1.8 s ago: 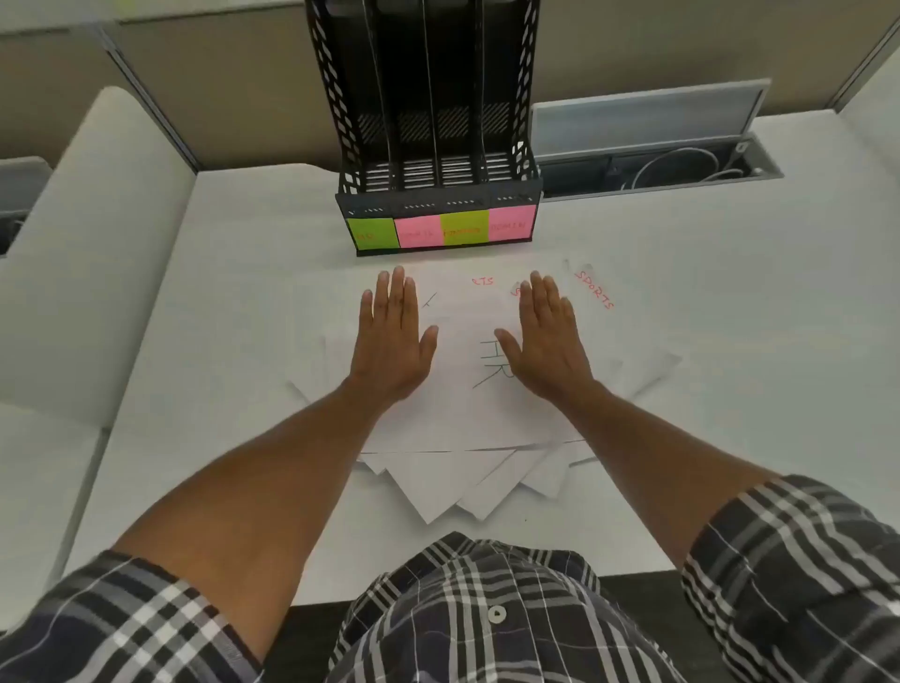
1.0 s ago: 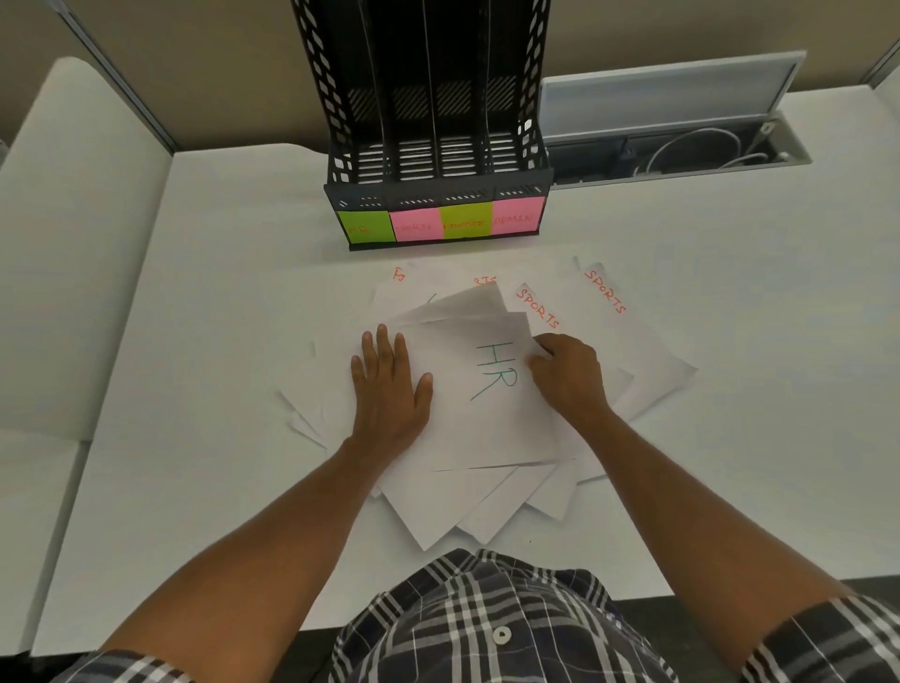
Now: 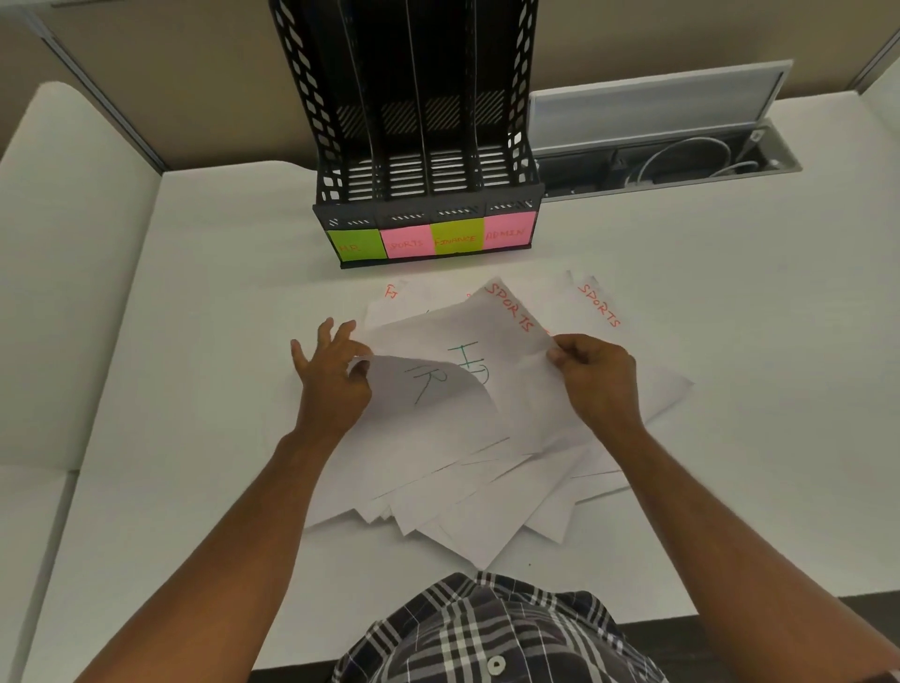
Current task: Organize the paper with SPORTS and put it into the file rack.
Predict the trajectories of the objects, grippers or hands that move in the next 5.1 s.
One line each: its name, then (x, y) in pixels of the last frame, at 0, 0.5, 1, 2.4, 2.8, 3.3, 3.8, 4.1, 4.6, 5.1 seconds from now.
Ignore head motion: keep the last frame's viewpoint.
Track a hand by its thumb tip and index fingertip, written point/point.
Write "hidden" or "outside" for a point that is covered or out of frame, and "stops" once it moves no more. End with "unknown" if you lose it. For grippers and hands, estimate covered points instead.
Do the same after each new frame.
white paper marked SPORTS in red: (513, 359) (506, 299) (567, 249) (445, 405) (450, 400) (449, 401) (448, 409) (448, 409) (458, 413) (458, 422)
white paper marked SPORTS in red: hidden hidden hidden (545, 266) (559, 145) (549, 343) hidden hidden hidden hidden
white paper marked SPORTS in red: (640, 369) (640, 369) (640, 369) (640, 369) (640, 369) (610, 380) (591, 387) (589, 387) (577, 332) (538, 206)
white paper marked HR in green: (408, 430) (432, 420) (415, 439) stops
left hand: (356, 372)/(369, 361) (400, 357)/(383, 315) (435, 317)/(358, 244) (403, 366)/(389, 341) (406, 359)/(393, 321) (409, 352)/(407, 341) (399, 388)/(358, 334) (403, 388)/(378, 344) (408, 381)/(401, 363) (408, 380)/(402, 359)
right hand: (554, 351)/(546, 343) (611, 265)/(599, 252) (692, 133)/(670, 124) (631, 194)/(622, 186) outside (523, 284)/(512, 295) (591, 354)/(623, 336) (587, 346)/(617, 318) (563, 265)/(561, 268) (601, 102)/(587, 97)

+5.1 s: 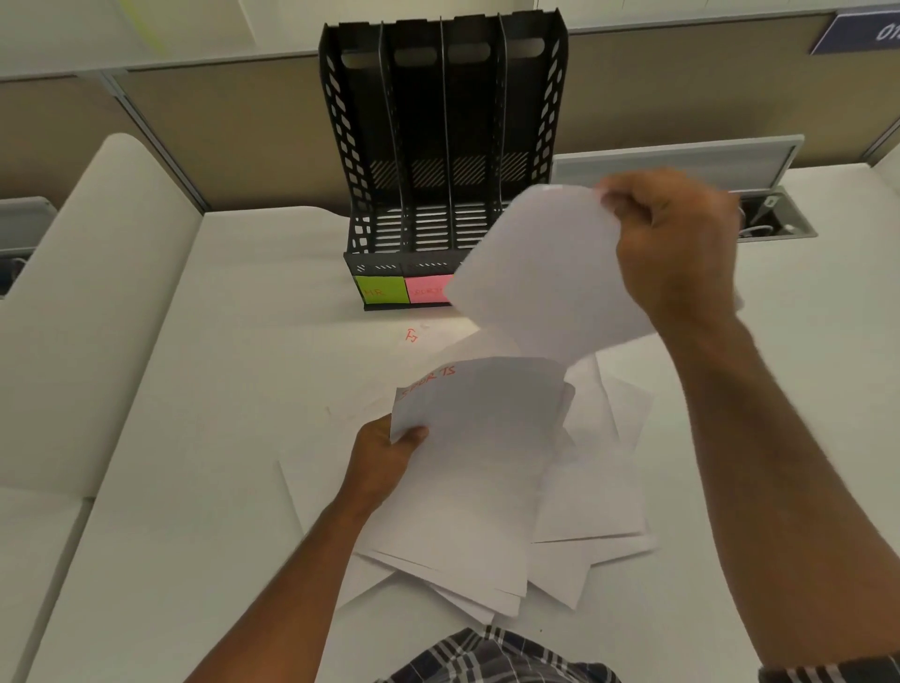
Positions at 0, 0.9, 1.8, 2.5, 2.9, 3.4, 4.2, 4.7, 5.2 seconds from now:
white paper marked SPORTS in red: (471, 472) (479, 432) (460, 341) (477, 457) (482, 451) (493, 442) (496, 441) (498, 433) (494, 440)
white paper marked SPORTS in red: (562, 275) (572, 353) hidden hidden hidden hidden hidden hidden hidden
left hand: (424, 427)/(419, 405) (425, 394)/(423, 389) (422, 373)/(391, 337) (413, 419)/(408, 439) (393, 415)/(405, 420) (402, 414)/(418, 399) (398, 404)/(400, 424) (404, 408)/(413, 378) (411, 401)/(405, 432)
right hand: (624, 184)/(611, 177) (524, 270)/(528, 280) (515, 357)/(514, 360) (531, 409)/(530, 410) (551, 407)/(546, 412) (564, 400)/(559, 401) (574, 403)/(569, 403) (574, 397)/(567, 396) (562, 399)/(556, 399)

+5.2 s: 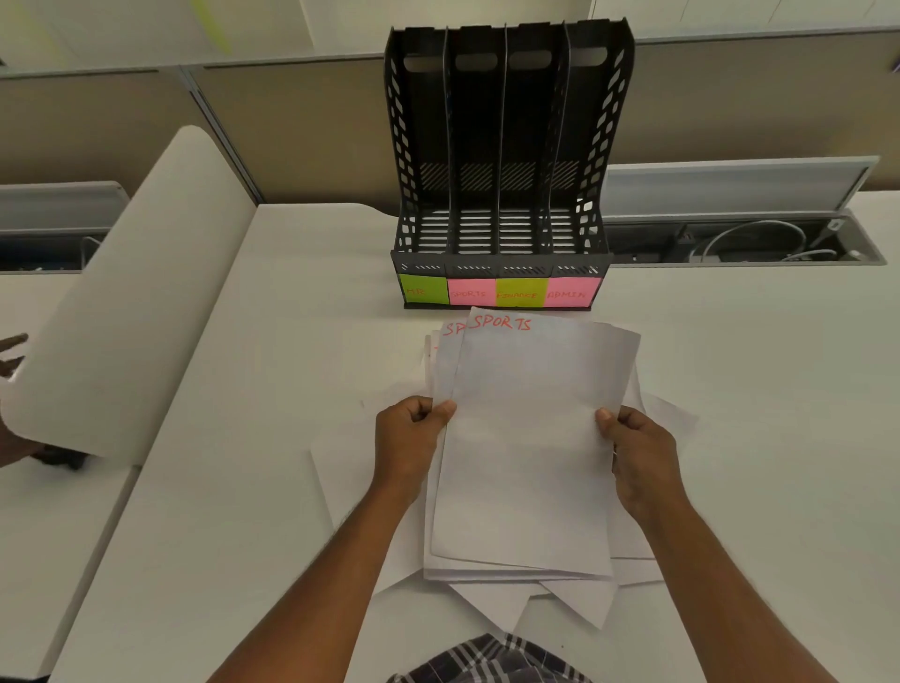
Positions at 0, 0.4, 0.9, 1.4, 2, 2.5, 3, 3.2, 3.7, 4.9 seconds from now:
white paper marked SPORTS in red: (527, 448) (514, 442) (497, 451) (501, 333) (381, 398) (430, 383) (473, 471) (491, 554) (506, 450) (519, 366)
white paper marked SPORTS in red: hidden hidden hidden (628, 511) (603, 484) (621, 383) (613, 325) (531, 422) (506, 447) hidden
left hand: (448, 401)/(440, 431) (433, 408)/(422, 391) (424, 394)/(437, 389) (452, 382)/(441, 353) (376, 396)/(371, 383) (393, 384)/(391, 378) (447, 433)/(443, 410) (445, 426)/(453, 424) (453, 434)/(455, 415) (459, 392)/(457, 353)
right hand: (600, 413)/(594, 412) (632, 403)/(627, 405) (558, 408)/(576, 385) (555, 367)/(563, 352) (617, 440)/(647, 424) (687, 367)/(677, 381) (681, 324)/(677, 340) (587, 404)/(594, 425) (557, 414)/(574, 395) (544, 383)/(554, 365)

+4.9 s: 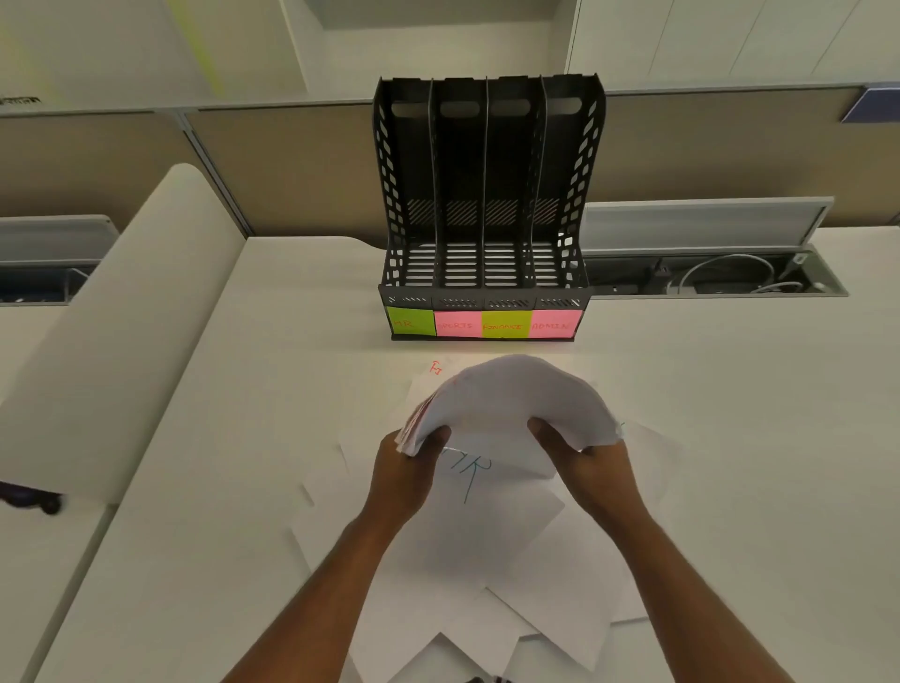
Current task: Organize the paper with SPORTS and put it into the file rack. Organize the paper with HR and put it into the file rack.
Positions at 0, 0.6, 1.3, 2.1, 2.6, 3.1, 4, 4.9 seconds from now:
white paper marked SPORTS in red: (503, 401) (476, 187) (453, 169) (447, 216) stops
white paper marked HR in green: (436, 542) (436, 542) (436, 542) (436, 542) (436, 542) (437, 513) (419, 517) (408, 526)
white paper marked HR in green: hidden hidden hidden hidden (496, 421) (496, 421) (443, 468) hidden
left hand: (445, 425)/(443, 388) (480, 196)/(441, 196) (448, 171)/(464, 189) (447, 306)/(450, 298) (432, 477)/(412, 429) (409, 441)/(414, 417) (384, 420)/(389, 401) (371, 433)/(375, 436)
right hand: (529, 417)/(537, 400) (506, 297)/(498, 278) (464, 249)/(456, 252) (541, 347)/(537, 341) (534, 503)/(542, 478) (554, 488)/(532, 467) (515, 504)/(499, 496) (536, 451)/(547, 430)

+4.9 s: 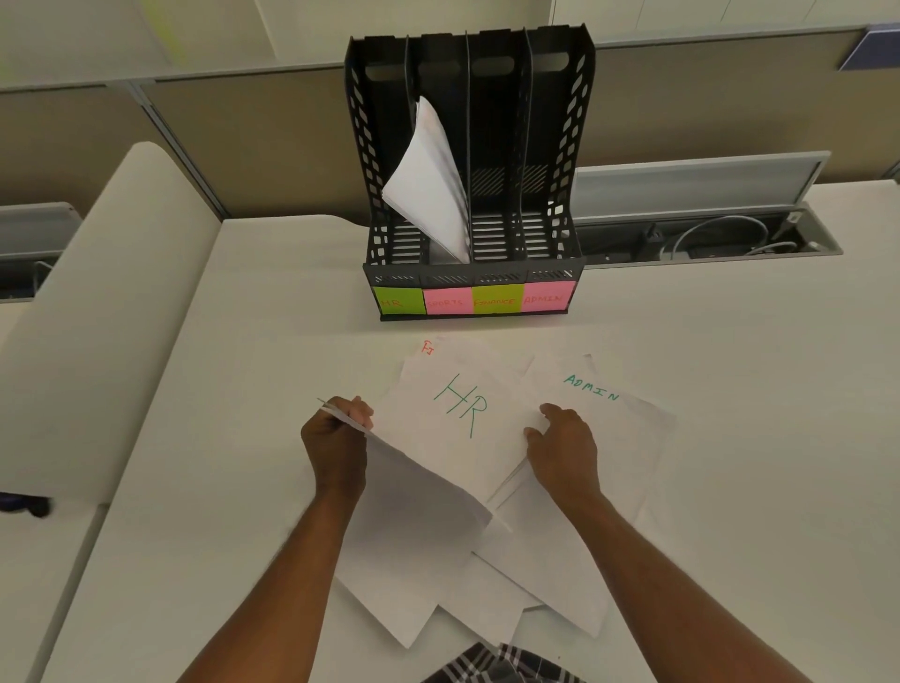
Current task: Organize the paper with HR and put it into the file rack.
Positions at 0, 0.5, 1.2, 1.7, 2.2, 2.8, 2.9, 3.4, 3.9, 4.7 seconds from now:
white paper marked HR in green: (408, 507) (404, 508) (394, 518) (397, 512) (402, 509) (452, 477) (454, 478) (487, 403) (458, 343) (491, 354)
white paper marked HR in green: (457, 430) (418, 443) hidden hidden hidden hidden hidden hidden hidden hidden
white paper marked HR in green: hidden (464, 406) (457, 426) (432, 441) (430, 432) hidden hidden hidden hidden hidden
white paper marked HR in green: hidden hidden hidden (476, 396) (483, 418) (487, 354) (485, 348) (480, 248) hidden hidden
left hand: (364, 418)/(368, 421) (361, 404)/(367, 381) (362, 418)/(366, 414) (358, 416)/(368, 408) (361, 424)/(364, 419) (397, 399)/(402, 403) (395, 397)/(400, 403) (411, 369)/(406, 348) (406, 339)/(389, 296) (440, 383)/(429, 342)
right hand: (533, 426)/(543, 405) (485, 480)/(476, 480) (529, 427)/(535, 406) (518, 435)/(497, 452) (542, 428)/(544, 417) (559, 399)/(518, 406) (519, 432)/(500, 433) (543, 370)/(533, 355) (551, 319)/(548, 292) (528, 362)/(545, 323)

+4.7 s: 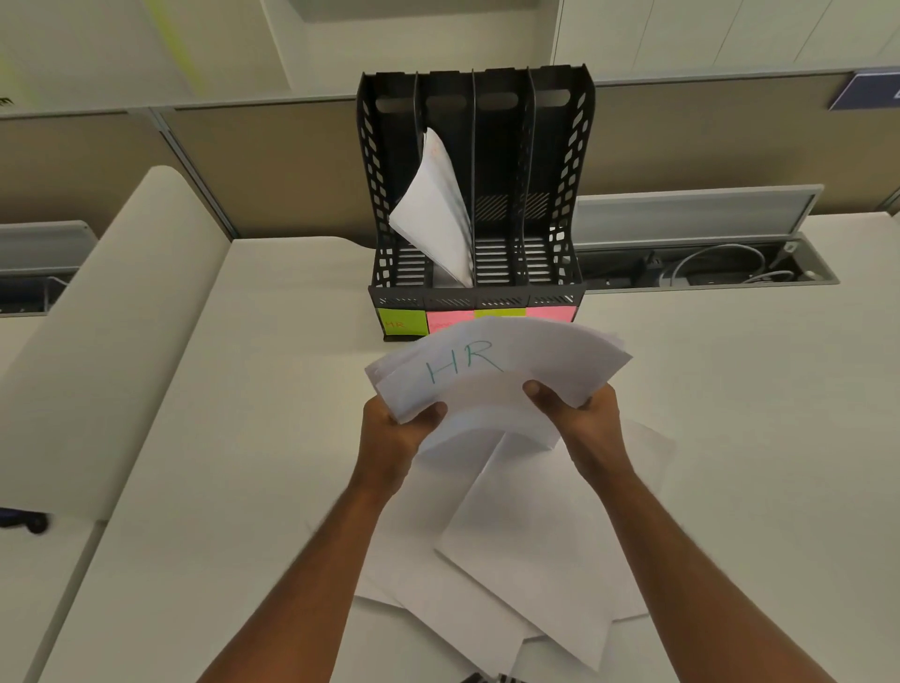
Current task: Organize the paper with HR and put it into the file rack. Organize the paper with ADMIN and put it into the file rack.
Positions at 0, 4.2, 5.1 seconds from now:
white paper marked HR in green: (492, 377) (383, 191) (380, 206)
left hand: (443, 406)/(432, 365) (401, 253)/(413, 251) (481, 494)/(474, 464)
right hand: (529, 388)/(546, 349) (440, 282)/(436, 286) (596, 501)/(624, 472)

